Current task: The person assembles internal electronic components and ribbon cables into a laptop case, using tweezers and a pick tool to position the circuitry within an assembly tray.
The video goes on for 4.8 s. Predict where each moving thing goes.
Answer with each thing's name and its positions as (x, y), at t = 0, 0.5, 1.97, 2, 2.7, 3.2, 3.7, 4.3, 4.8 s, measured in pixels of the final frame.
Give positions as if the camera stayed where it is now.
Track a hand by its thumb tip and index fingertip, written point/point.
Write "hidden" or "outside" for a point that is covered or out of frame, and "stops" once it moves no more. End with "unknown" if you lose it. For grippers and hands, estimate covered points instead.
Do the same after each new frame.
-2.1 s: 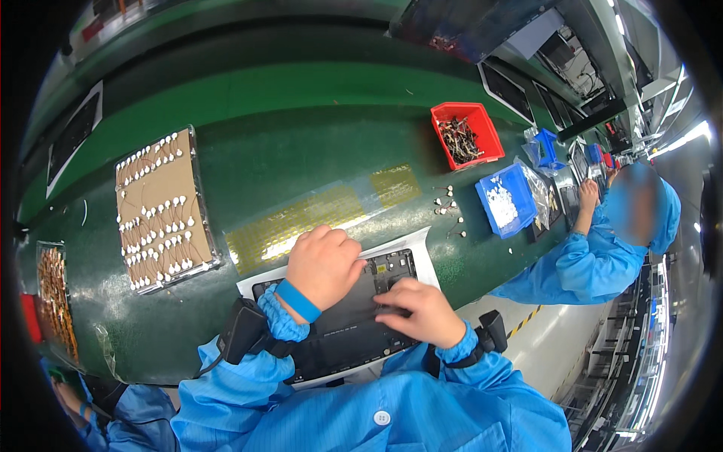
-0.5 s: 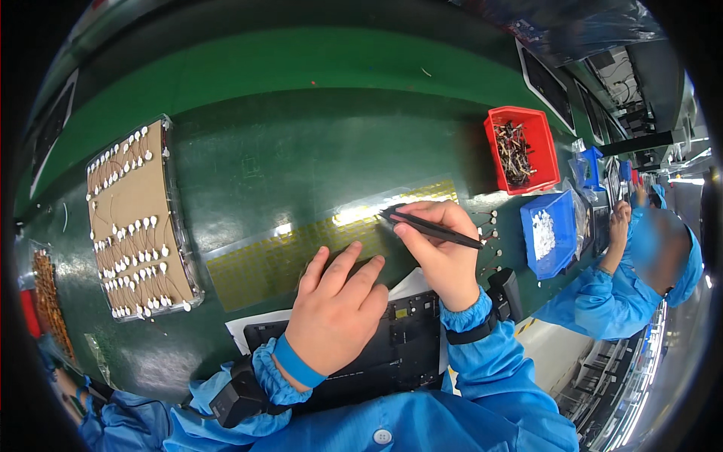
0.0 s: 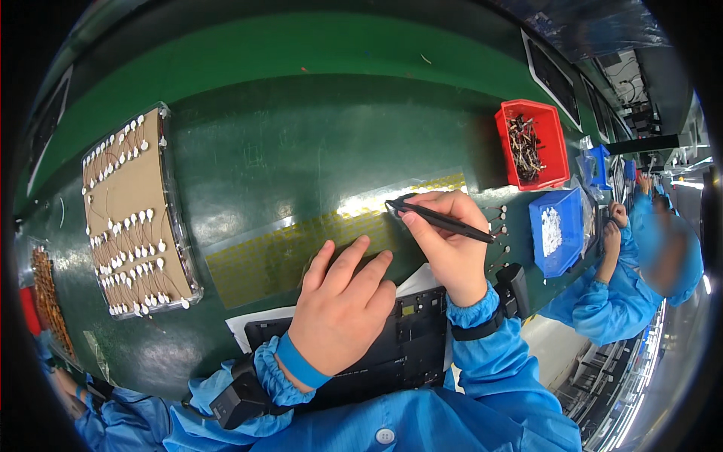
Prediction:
black tweezers: (441, 220) hidden (440, 312) (439, 313) (440, 315) stops

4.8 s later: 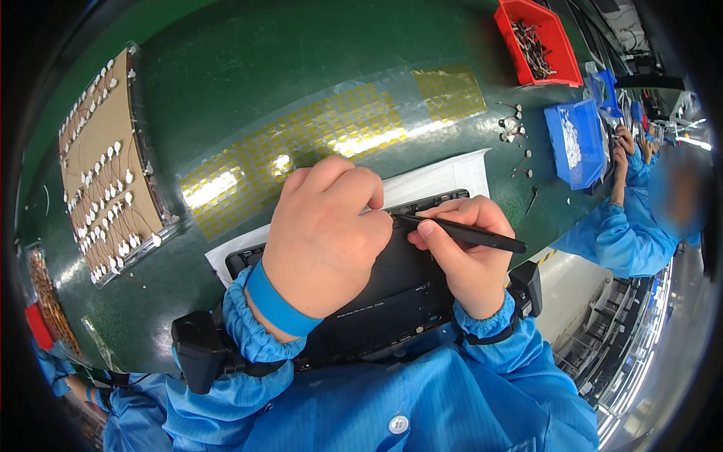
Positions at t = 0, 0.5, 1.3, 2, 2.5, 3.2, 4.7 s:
black tweezers: (463, 232) (465, 232) (458, 240) (514, 195) (517, 216) (527, 216) (539, 202)
black laptop case: (366, 282) (366, 283) (357, 276) (284, 70) outside outside outside
white foam sheet: (438, 179) (438, 179) (493, 191) outside outside hidden hidden
white foam sheet: hidden hidden outside outside outside outside (457, 325)
left hand: (360, 231)/(377, 224) (364, 233)/(374, 223) (336, 221)/(335, 211) (184, 20)/(192, 22) outside outside (399, 322)/(412, 275)
right hand: (422, 228)/(442, 226) (418, 229)/(440, 225) (414, 234)/(432, 232) (515, 199)/(519, 194) (512, 208)/(520, 205) (523, 210)/(530, 201) (530, 192)/(532, 191)

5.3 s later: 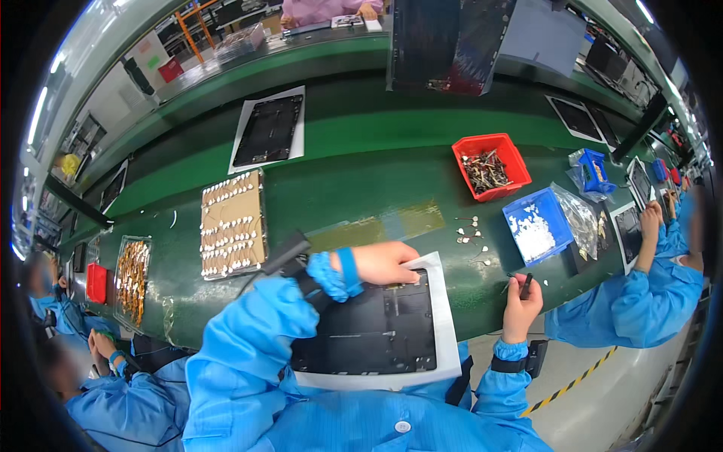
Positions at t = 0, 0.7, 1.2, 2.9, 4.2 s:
black tweezers: (525, 287) (429, 263) (425, 256) (400, 350) (479, 163)
white foam sheet: (445, 322) (398, 263) (396, 266) (437, 290) (436, 296)
left hand: (417, 282)/(417, 276) (369, 279)/(367, 270) (369, 280)/(367, 272) (372, 274)/(371, 266) (370, 282)/(367, 276)
right hand: (514, 280)/(517, 276) (419, 268)/(425, 266) (421, 267)/(429, 263) (410, 358)/(409, 345) (482, 173)/(486, 168)

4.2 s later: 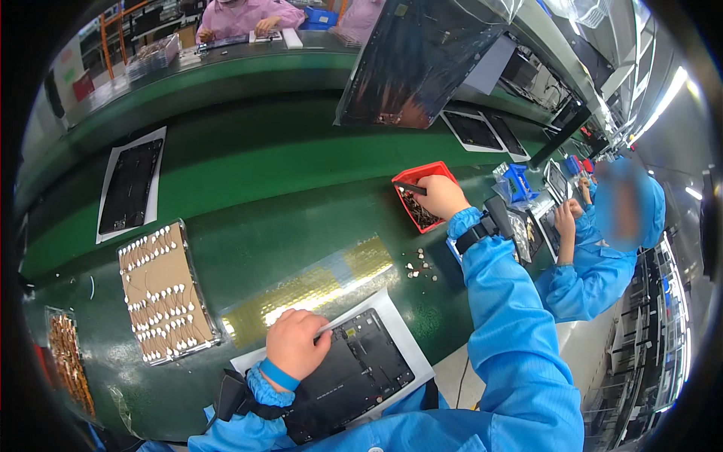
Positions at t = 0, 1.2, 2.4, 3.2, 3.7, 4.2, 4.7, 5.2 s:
black tweezers: (411, 188) (372, 260) (372, 263) (375, 261) (385, 307) (374, 327) stops
black laptop case: (345, 379) (338, 372) (338, 372) (338, 372) (329, 377) (322, 378) (320, 374) (321, 372)
white foam sheet: (401, 333) (355, 310) stops
left hand: (327, 334)/(323, 328) (329, 337)/(327, 327) (329, 338)/(327, 327) (329, 337)/(327, 325) (312, 343)/(307, 330) (311, 342)/(307, 332) stops
right hand: (415, 198)/(418, 192) (344, 272)/(354, 261) (344, 270)/(354, 264) (351, 267)/(360, 261) (359, 318)/(371, 309) (347, 338)/(360, 329) stops

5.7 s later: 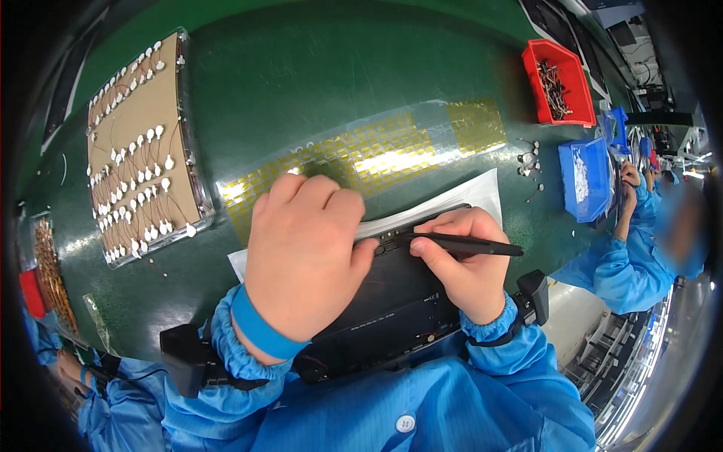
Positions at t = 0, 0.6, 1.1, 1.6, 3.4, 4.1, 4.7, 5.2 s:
black tweezers: (465, 243) (517, 253) (546, 240) (530, 249) (561, 221) (432, 326) (404, 316) (547, 75)
black laptop case: (376, 296) (382, 292) outside outside outside stops
black laptop case: (551, 23) (551, 23) (551, 23) (551, 23) (497, 447) (388, 288) (383, 278) (389, 277)
white foam sheet: (452, 198) (482, 203) (432, 3) outside outside stops
white foam sheet: (574, 45) (574, 45) (574, 45) (574, 45) (631, 407) (484, 215) (473, 207) (456, 210)
left hand: (358, 241)/(354, 222) (355, 246)/(354, 242) outside outside (496, 193)/(497, 57) (393, 218)/(401, 185) (391, 219)/(402, 190) (393, 225)/(404, 198)
right hand: (415, 245)/(435, 240) (472, 245)/(500, 237) (531, 225)/(547, 230) (512, 235)/(528, 236) (538, 207)/(537, 201) (430, 334)/(428, 323) (415, 326)/(427, 320) (547, 88)/(548, 85)

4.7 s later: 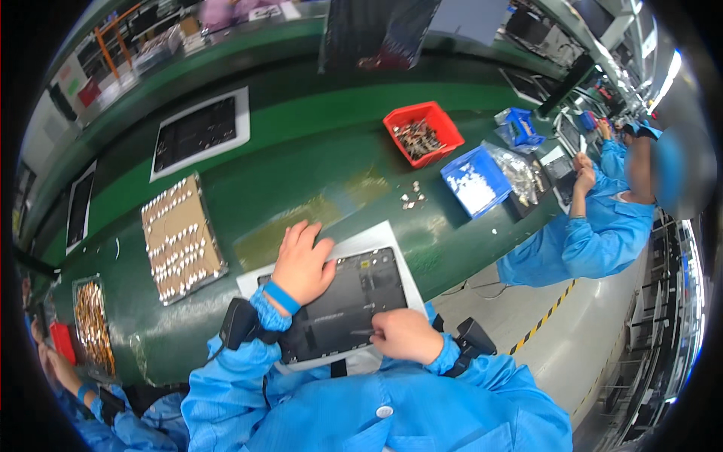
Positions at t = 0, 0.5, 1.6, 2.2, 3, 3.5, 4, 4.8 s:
black tweezers: (364, 332) (419, 131) (452, 125) (408, 240) (417, 210) (376, 203) stops
right hand: (375, 338)/(383, 333) (421, 140)/(424, 137) (437, 130)/(438, 132) (399, 254)/(405, 255) (399, 203)/(398, 216) (354, 211)/(360, 200) (352, 212)/(360, 206) (352, 212)/(360, 208)

